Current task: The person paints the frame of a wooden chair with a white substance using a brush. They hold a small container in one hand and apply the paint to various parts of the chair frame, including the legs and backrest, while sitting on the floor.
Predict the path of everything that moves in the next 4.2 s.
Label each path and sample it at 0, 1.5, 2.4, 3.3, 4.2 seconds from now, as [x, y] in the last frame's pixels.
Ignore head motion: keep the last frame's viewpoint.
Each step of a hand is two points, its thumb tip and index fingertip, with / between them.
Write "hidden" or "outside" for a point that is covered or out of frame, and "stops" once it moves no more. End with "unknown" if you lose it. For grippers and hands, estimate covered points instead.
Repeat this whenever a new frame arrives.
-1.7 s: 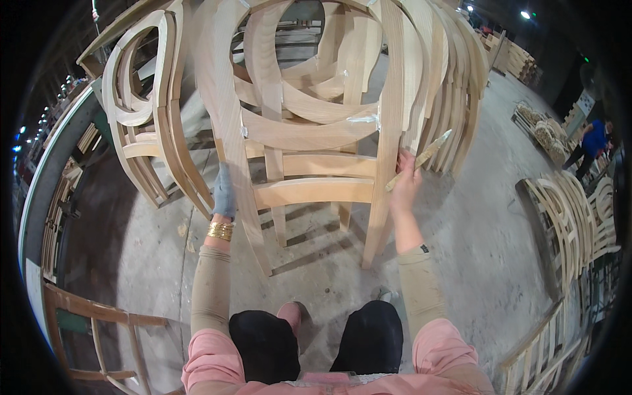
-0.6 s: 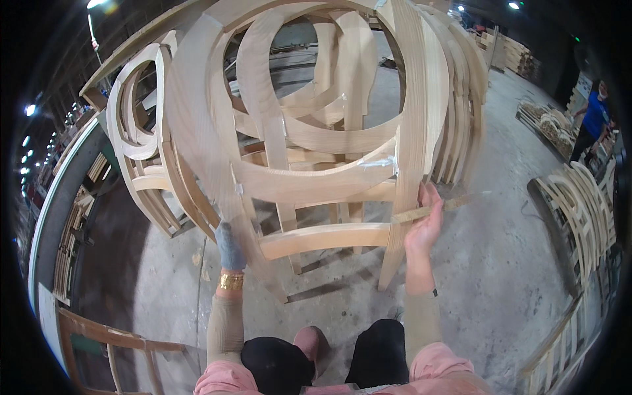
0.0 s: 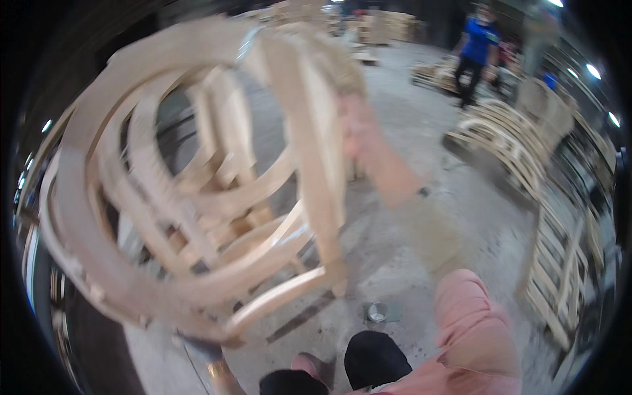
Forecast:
wooden chair back frame with oval opening: [237, 272] [324, 298] outside outside outside
thin wooden applicator brush: hidden [443, 206] [488, 253] [488, 279] [413, 345]
left hand: [190, 326]/[188, 310] [28, 194]/[106, 222] unknown
right hand: [333, 97]/[325, 99] [434, 215]/[408, 217] [482, 255]/[468, 258] [483, 290]/[473, 289] [428, 345]/[421, 339]

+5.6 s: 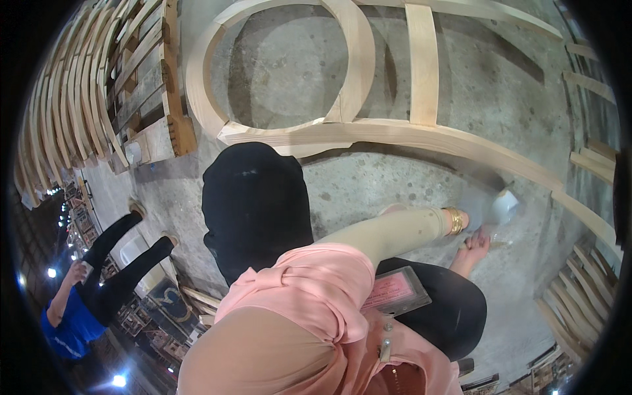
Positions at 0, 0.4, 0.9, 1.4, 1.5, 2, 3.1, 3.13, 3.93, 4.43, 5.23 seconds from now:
thin wooden applicator brush: [494, 244] [560, 241] [295, 65] [250, 85] [253, 92] [239, 130] [357, 124] [359, 123] [357, 117] [356, 121] [358, 114]
small white cup on green card base: [504, 205] [522, 140] [204, 98] [137, 173] [139, 197] [141, 224] [281, 143] [283, 141] [289, 134] [280, 135] [264, 143]
left hand: [482, 218]/[485, 212] [489, 124]/[485, 116] [202, 105]/[210, 103] [147, 144]/[150, 131] [143, 153]/[144, 137] [136, 185]/[134, 162] [264, 134]/[263, 131] [265, 133]/[263, 131] [277, 126]/[276, 126] [266, 125]/[265, 123] [247, 132]/[244, 121]
right hand: [490, 238]/[487, 229] [546, 239]/[548, 229] [346, 54]/[322, 47] [296, 63]/[285, 69] [305, 73]/[277, 77] [271, 135]/[247, 120] [383, 147]/[372, 130] [382, 146]/[372, 129] [372, 140]/[366, 125] [374, 147]/[367, 129] [377, 139]/[367, 122]

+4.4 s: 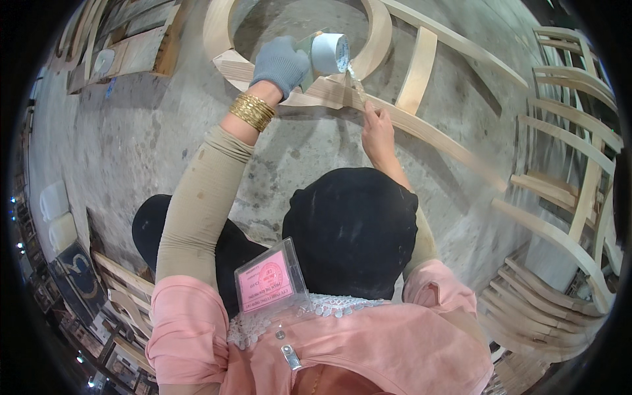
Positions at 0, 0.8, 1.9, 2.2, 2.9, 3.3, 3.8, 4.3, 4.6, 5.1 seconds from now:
thin wooden applicator brush: [359, 90] [363, 85] [360, 100] [360, 72] [377, 59] [375, 42] [376, 67] [375, 77] [373, 91] [357, 104]
small white cup on green card base: [326, 54] [321, 47] [326, 49] [318, 51] [336, 37] [329, 19] [340, 22] [328, 43] [320, 64] [327, 62]
left hand: [300, 50]/[294, 52] [290, 42]/[283, 38] [293, 41]/[287, 38] [285, 44]/[283, 39] [286, 23]/[289, 19] [273, 13]/[277, 5] [278, 13]/[285, 6] [283, 47]/[287, 46] [288, 62]/[284, 60] [300, 59]/[296, 59]
right hand: [366, 117]/[365, 100] [371, 111]/[368, 95] [374, 126]/[368, 110] [392, 104]/[381, 90] [413, 76]/[388, 59] [416, 71]/[389, 47] [397, 83]/[380, 65] [389, 103]/[385, 81] [387, 115]/[387, 102] [362, 119]/[365, 108]

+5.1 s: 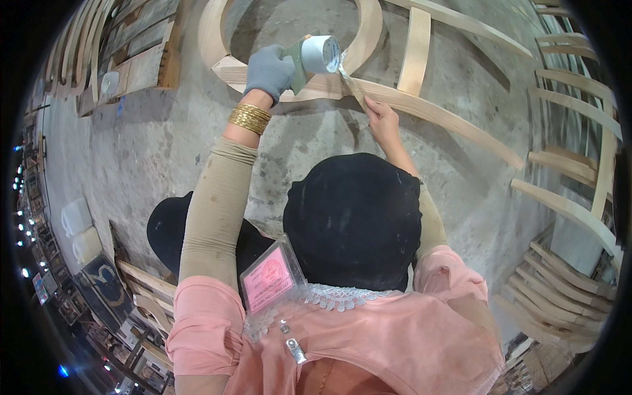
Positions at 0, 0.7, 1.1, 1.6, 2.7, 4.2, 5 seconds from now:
thin wooden applicator brush: [357, 93] [358, 97] [358, 93] [357, 89] [365, 71] [357, 80] [366, 74]
small white cup on green card base: [316, 55] [270, 44] [268, 44] [267, 42] [265, 39] [253, 44] [235, 45]
left hand: [289, 56]/[286, 57] [224, 57]/[226, 53] [218, 60]/[221, 52] [214, 58]/[215, 50] [219, 45]/[226, 47] [201, 46]/[210, 49] [187, 47]/[199, 48]
right hand: [364, 107]/[366, 96] [367, 119]/[367, 104] [363, 114]/[364, 98] [363, 111]/[363, 95] [374, 90]/[372, 76] [366, 102]/[364, 89] [374, 93]/[373, 87]

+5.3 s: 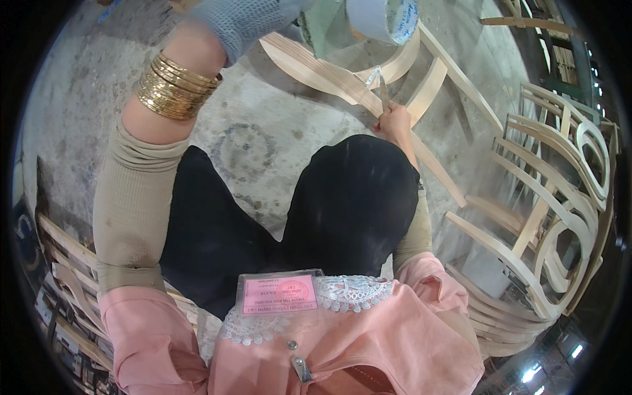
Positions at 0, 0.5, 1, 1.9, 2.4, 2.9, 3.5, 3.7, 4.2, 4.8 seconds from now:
thin wooden applicator brush: [384, 96] [385, 94] [369, 101] [389, 94] [381, 98] [379, 99] [382, 94] [384, 89] [387, 81] [393, 77]
small white cup on green card base: [373, 19] outside outside outside outside outside outside outside stops
right hand: [387, 106]/[378, 109] [386, 108]/[380, 110] [366, 110]/[364, 120] [397, 114]/[395, 102] [395, 115]/[389, 100] [393, 117]/[386, 102] [398, 112]/[393, 96] [401, 106]/[396, 90] [406, 95]/[401, 82] [411, 93]/[405, 79]

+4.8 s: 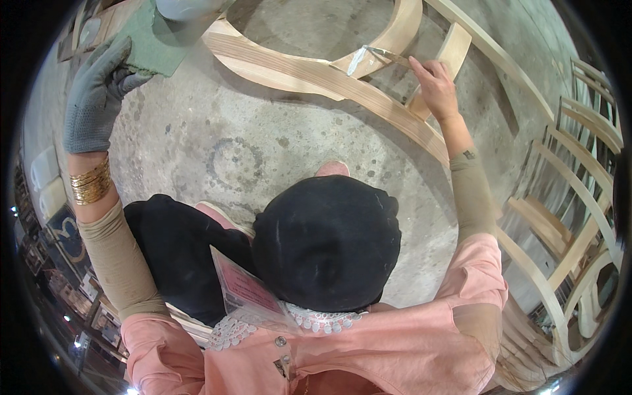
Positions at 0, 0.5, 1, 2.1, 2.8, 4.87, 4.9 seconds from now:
thin wooden applicator brush: [393, 57] [400, 53] [393, 42] [392, 41] [387, 67] [361, 86] [362, 86]
small white cup on green card base: [184, 10] [196, 22] [196, 47] [199, 41] [187, 42] [224, 45] [224, 43]
left hand: [111, 53]/[130, 38] [128, 59]/[145, 52] [139, 79]/[150, 80] [140, 75]/[152, 75] [133, 80]/[146, 74] [154, 87]/[168, 80] [155, 87]/[168, 81]
right hand: [422, 75]/[409, 57] [433, 73]/[419, 57] [420, 32]/[416, 36] [426, 32]/[423, 38] [425, 86]/[411, 70] [383, 117]/[372, 95] [383, 115]/[372, 93]

